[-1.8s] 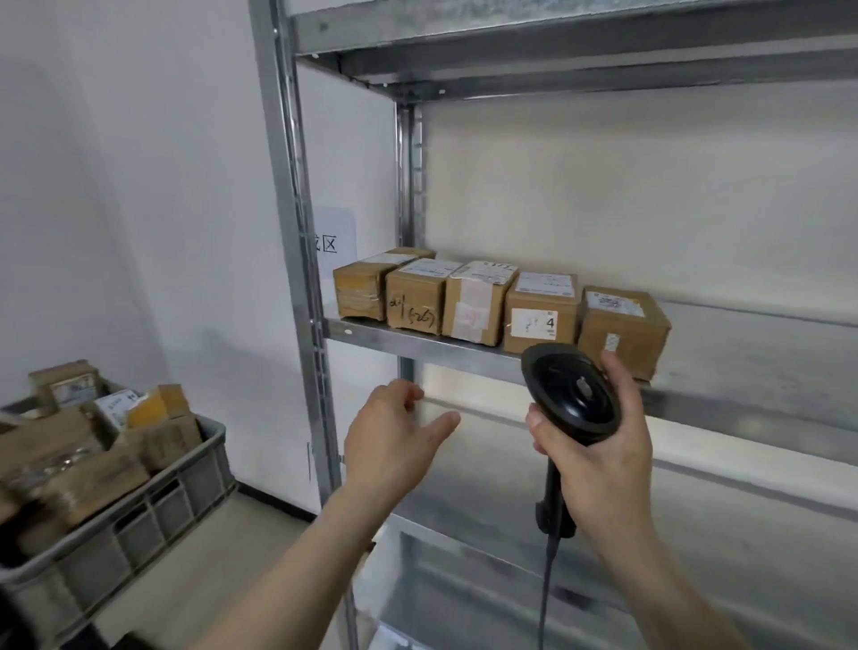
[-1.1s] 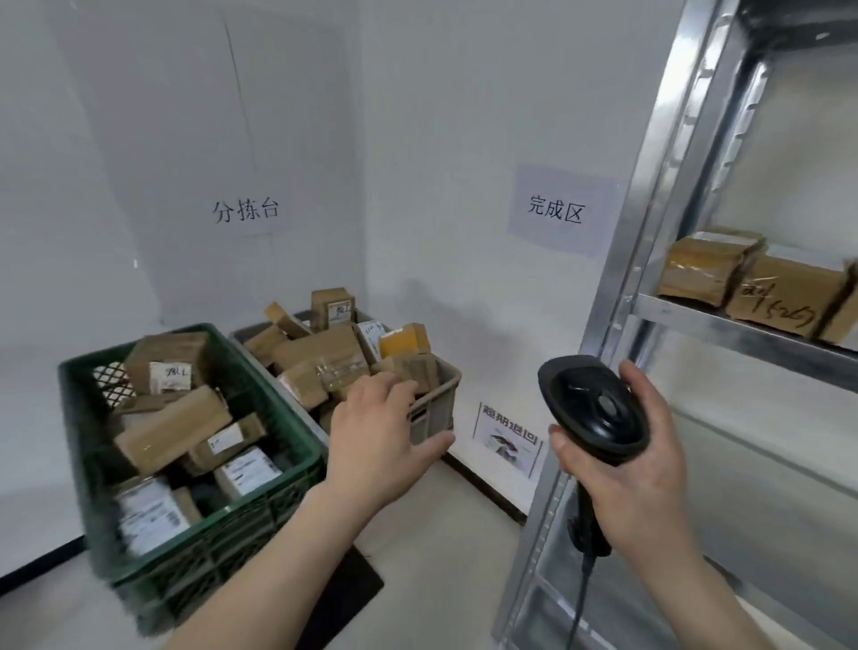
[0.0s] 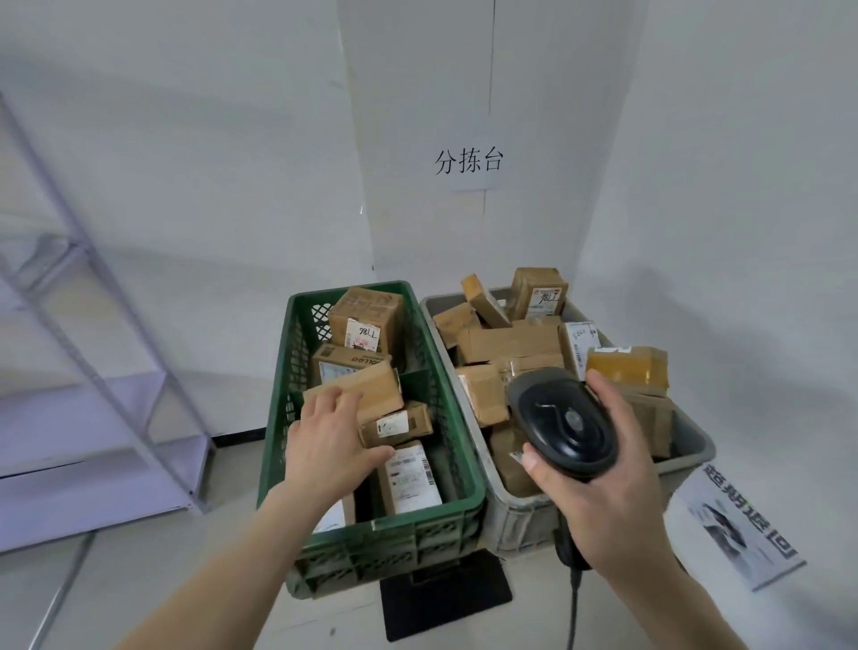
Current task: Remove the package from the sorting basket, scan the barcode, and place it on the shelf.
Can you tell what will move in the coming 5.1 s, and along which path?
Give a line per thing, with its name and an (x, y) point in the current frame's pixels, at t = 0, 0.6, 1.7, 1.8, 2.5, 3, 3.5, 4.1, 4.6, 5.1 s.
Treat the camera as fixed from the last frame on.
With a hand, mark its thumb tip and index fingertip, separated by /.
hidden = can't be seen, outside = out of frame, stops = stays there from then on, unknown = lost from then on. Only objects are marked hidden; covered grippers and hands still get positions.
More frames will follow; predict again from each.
black handheld barcode scanner: (563, 429) (477, 375) (485, 373) (483, 370) (503, 390) (520, 396) (535, 412) (555, 440) (508, 475) (485, 527)
cardboard box marked 3753: (357, 393) (366, 390) (403, 400) (405, 402) (409, 413) (409, 415) (410, 434) (422, 370) (424, 339) (449, 359)
left hand: (398, 443)/(362, 384) (343, 432)/(350, 372) (393, 402)/(362, 366) (395, 414)/(372, 379) (384, 394)/(366, 384) (380, 406)/(361, 384) (394, 428)/(394, 390) (417, 413)/(381, 361) (426, 424)/(380, 334) (427, 446)/(400, 345)
right hand: (525, 465)/(584, 378) (444, 408)/(482, 346) (451, 398)/(496, 344) (449, 394)/(496, 342) (471, 418)/(516, 358) (485, 428)/(533, 365) (502, 449)/(549, 375) (516, 480)/(572, 389) (457, 507)/(532, 410) (436, 564)/(503, 471)

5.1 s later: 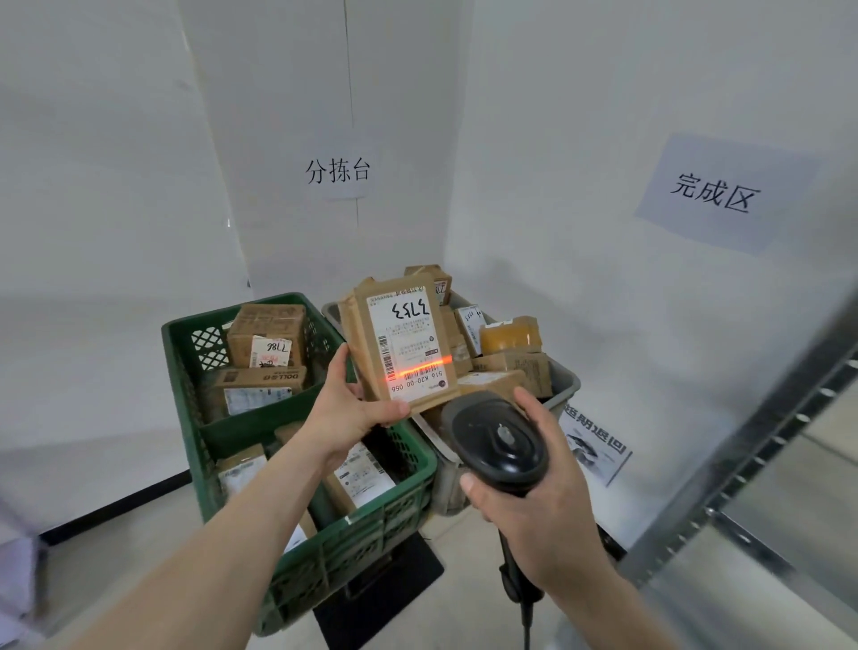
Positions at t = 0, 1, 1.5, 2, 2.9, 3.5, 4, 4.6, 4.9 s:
black handheld barcode scanner: (496, 446) outside outside hidden hidden hidden hidden hidden hidden
cardboard box marked 3753: (399, 344) (833, 424) outside outside hidden hidden hidden hidden hidden
left hand: (409, 417)/(355, 340) (808, 488)/(742, 406) outside outside unknown
right hand: (461, 491)/(502, 400) outside outside unknown

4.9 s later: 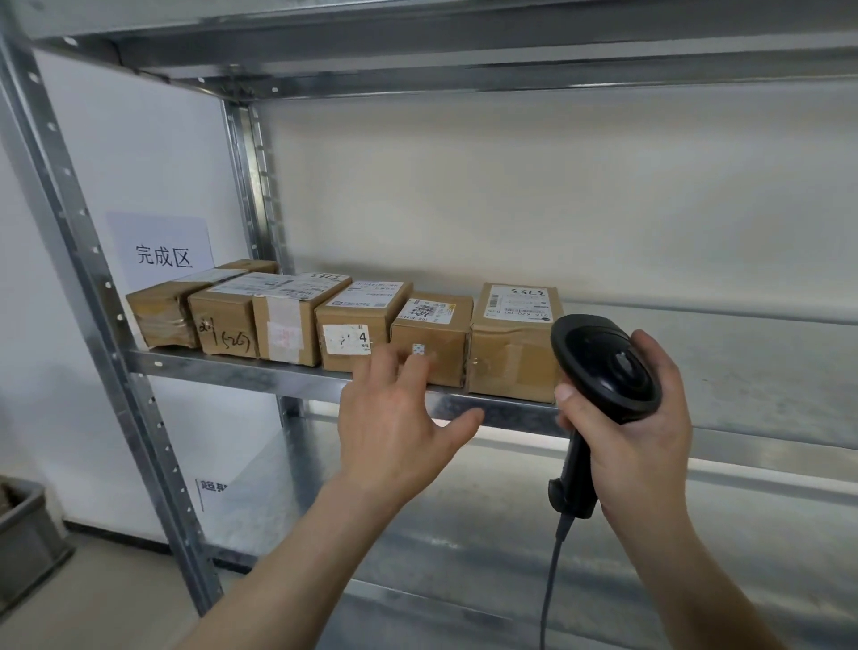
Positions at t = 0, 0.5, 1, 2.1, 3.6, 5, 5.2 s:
black handheld barcode scanner: (605, 374) (449, 462) outside outside outside outside outside
left hand: (476, 406)/(431, 374) (288, 512)/(246, 452) outside outside outside outside outside
right hand: (549, 385)/(629, 327) (385, 492)/(470, 400) outside outside outside outside outside

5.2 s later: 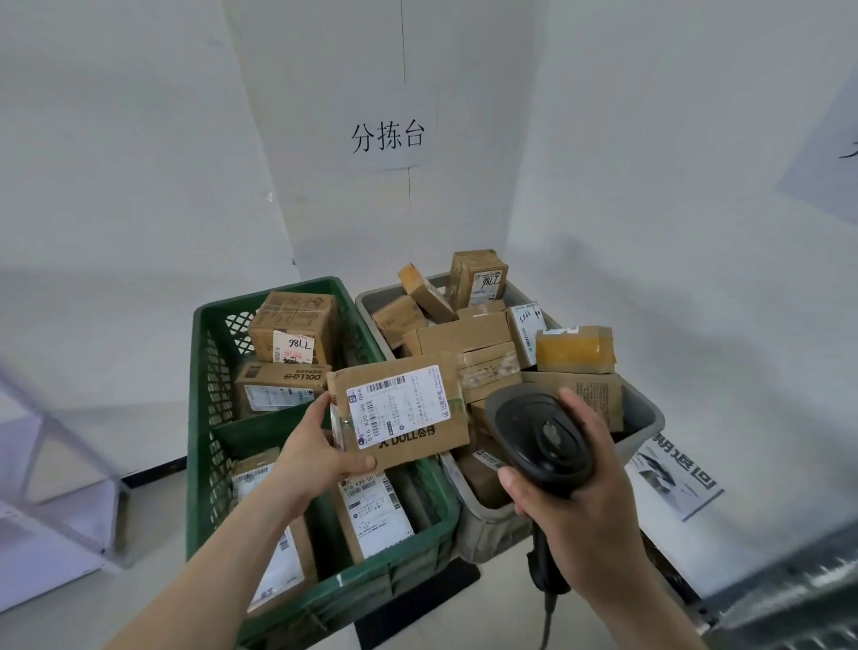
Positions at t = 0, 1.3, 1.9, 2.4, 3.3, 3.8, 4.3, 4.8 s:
black handheld barcode scanner: (540, 442) outside outside hidden hidden hidden hidden hidden
flat cardboard box printed X DOLL: (398, 410) (444, 445) (690, 547) outside hidden hidden hidden hidden
left hand: (379, 473)/(336, 395) (386, 531)/(377, 444) (575, 614)/(586, 508) outside unknown
right hand: (502, 488)/(546, 394) outside/(562, 578) outside unknown

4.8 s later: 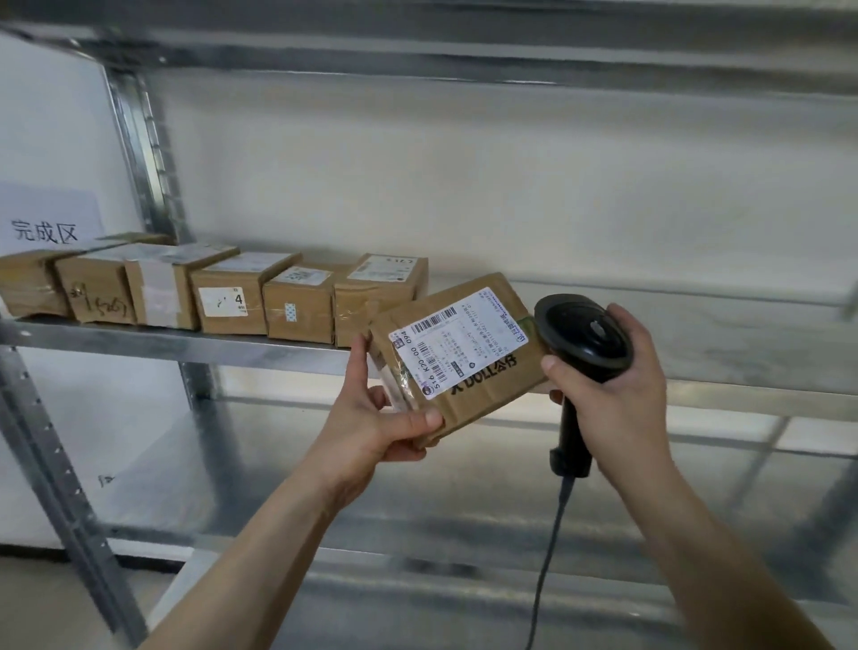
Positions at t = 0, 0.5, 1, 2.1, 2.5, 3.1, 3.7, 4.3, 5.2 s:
black handheld barcode scanner: (583, 343) (559, 305) (542, 307) (534, 304) (537, 307) (524, 331) (178, 470) outside outside
flat cardboard box printed X DOLL: (456, 355) (454, 345) (459, 341) (455, 320) (460, 318) (446, 316) (446, 316) hidden hidden
left hand: (444, 427)/(379, 328) (476, 372)/(393, 327) (470, 353)/(416, 353) (448, 334)/(420, 343) (463, 343)/(417, 329) (416, 389)/(353, 342) outside unknown
right hand: (543, 357)/(603, 300) (524, 316)/(569, 273) (515, 329)/(554, 273) (507, 323)/(544, 274) (510, 327)/(545, 277) (492, 363)/(531, 298) (110, 534)/(189, 399) outside outside

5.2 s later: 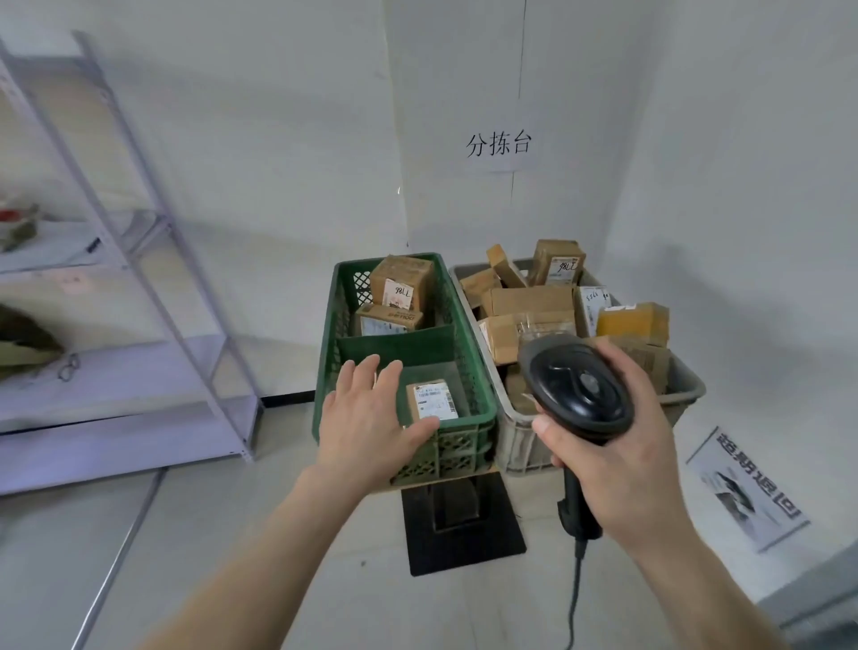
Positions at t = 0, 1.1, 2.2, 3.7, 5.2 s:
black handheld barcode scanner: (576, 393) (480, 313) (491, 302) (478, 312) (444, 298)
small cardboard box with white shipping label: (432, 401) (435, 404) (431, 410) (426, 379) (421, 252)
left hand: (437, 412)/(395, 355) (440, 399)/(426, 387) (449, 381)/(435, 384) (409, 400)/(409, 372) (411, 280)/(406, 261)
right hand: (530, 427)/(586, 341) (460, 337)/(484, 287) (472, 325)/(494, 280) (458, 335)/(483, 289) (422, 318)/(451, 277)

